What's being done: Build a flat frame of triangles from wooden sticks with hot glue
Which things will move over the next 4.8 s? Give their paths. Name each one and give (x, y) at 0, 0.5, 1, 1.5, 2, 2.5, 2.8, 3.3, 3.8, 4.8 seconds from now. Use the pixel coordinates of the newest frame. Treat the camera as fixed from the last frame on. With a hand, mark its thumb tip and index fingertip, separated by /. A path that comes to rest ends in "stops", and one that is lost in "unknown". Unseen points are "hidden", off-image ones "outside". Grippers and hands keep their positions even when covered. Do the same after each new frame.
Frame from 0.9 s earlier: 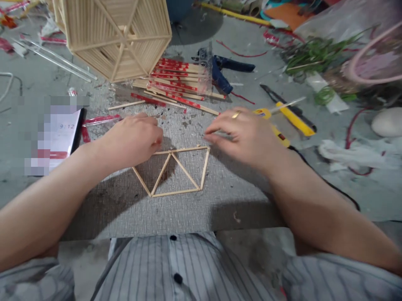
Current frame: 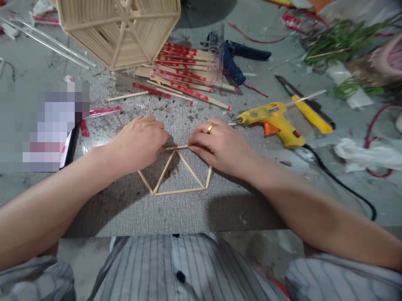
left hand: (159, 143)/(155, 150) (160, 142)/(155, 149) (159, 143)/(154, 149) (162, 143)/(157, 149) (168, 151)/(157, 152) (170, 192)/(169, 197) (173, 188)/(169, 195) (176, 189)/(173, 194) (180, 190)/(177, 193) (155, 143)/(149, 147)
right hand: (190, 145)/(187, 149) (190, 145)/(189, 150) (190, 146)/(190, 151) (192, 146)/(191, 150) (192, 146)/(192, 150) (212, 179)/(218, 188) (211, 176)/(216, 185) (208, 174)/(214, 185) (208, 176)/(216, 187) (201, 144)/(200, 147)

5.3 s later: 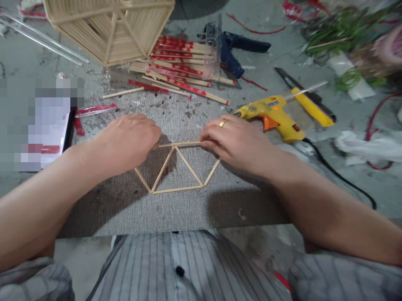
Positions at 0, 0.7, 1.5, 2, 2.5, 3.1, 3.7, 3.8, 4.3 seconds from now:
flat wooden stick frame of triangles: (177, 167) (176, 167) (176, 164) (176, 164) (173, 169) (175, 168) (175, 164) (175, 163) (179, 159)
left hand: (144, 140)/(145, 146) (160, 173)/(156, 177) (167, 187)/(164, 193) (167, 186)/(164, 193) (137, 150)/(131, 156) (144, 175)/(141, 189) (143, 170)/(138, 182) (142, 170)/(137, 180) (141, 163)/(145, 166)
right hand: (201, 141)/(200, 147) (212, 166)/(209, 172) (214, 169)/(220, 178) (211, 169)/(219, 178) (191, 186)/(194, 187) (180, 185)/(187, 189) (183, 179)/(189, 185) (185, 179)/(190, 185) (194, 169)/(198, 177)

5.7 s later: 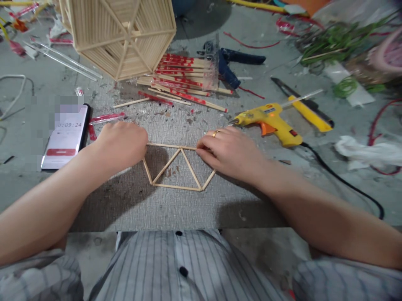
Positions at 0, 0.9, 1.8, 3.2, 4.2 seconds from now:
flat wooden stick frame of triangles: (180, 167) (179, 168) (177, 153) (176, 152) (174, 151)
left hand: (138, 140)/(133, 144) (144, 144)/(146, 140) (163, 138)/(158, 137) (168, 162)/(167, 163) (178, 170)/(182, 172)
right hand: (198, 148)/(201, 152) (197, 151)/(202, 156) (195, 140)/(196, 145) (204, 167)/(207, 166) (202, 162)/(203, 169)

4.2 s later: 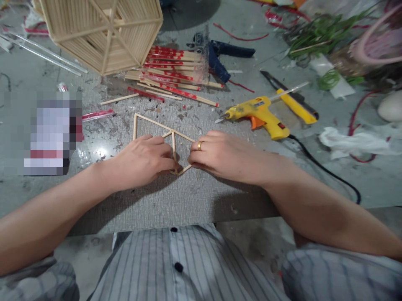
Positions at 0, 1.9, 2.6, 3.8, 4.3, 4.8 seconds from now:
yellow hot glue gun: (258, 110) (256, 106) (269, 72) (304, 52) (281, 75) (279, 78)
left hand: (171, 168)/(174, 169) (134, 117)/(141, 121) (174, 113)/(176, 99) (114, 89)/(111, 96) (112, 88)/(112, 95) (116, 91)/(113, 98)
right hand: (193, 158)/(195, 166) (256, 118)/(258, 118) (254, 108)/(258, 98) (266, 90)/(266, 79) (248, 107)/(248, 101) (248, 107)/(248, 101)

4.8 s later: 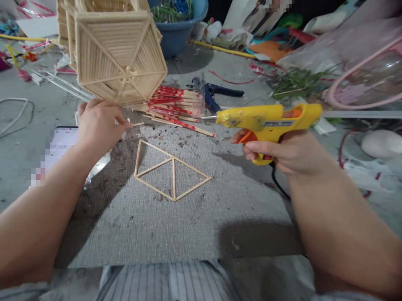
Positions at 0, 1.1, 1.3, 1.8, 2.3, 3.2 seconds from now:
yellow hot glue gun: (266, 125) (231, 189) (226, 190) (228, 193) (226, 194) (231, 192)
left hand: (126, 120)/(123, 125) (132, 122)/(139, 107) (135, 120)/(137, 123) (133, 121)/(133, 111) (132, 121)/(134, 120) (132, 122)/(134, 121)
right hand: (242, 146)/(242, 139) (222, 212)/(233, 199) (218, 212)/(229, 203) (215, 215)/(224, 204) (214, 214)/(226, 203) (222, 209)/(231, 202)

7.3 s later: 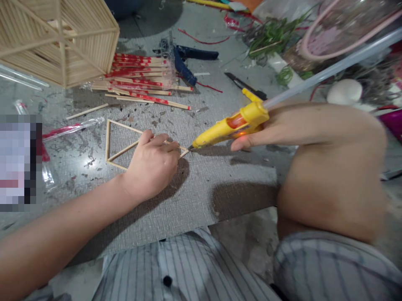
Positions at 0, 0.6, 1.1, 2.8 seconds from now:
right hand: (226, 147)/(226, 144) (225, 149)/(217, 143) (223, 149)/(218, 144) (224, 151)/(229, 147)

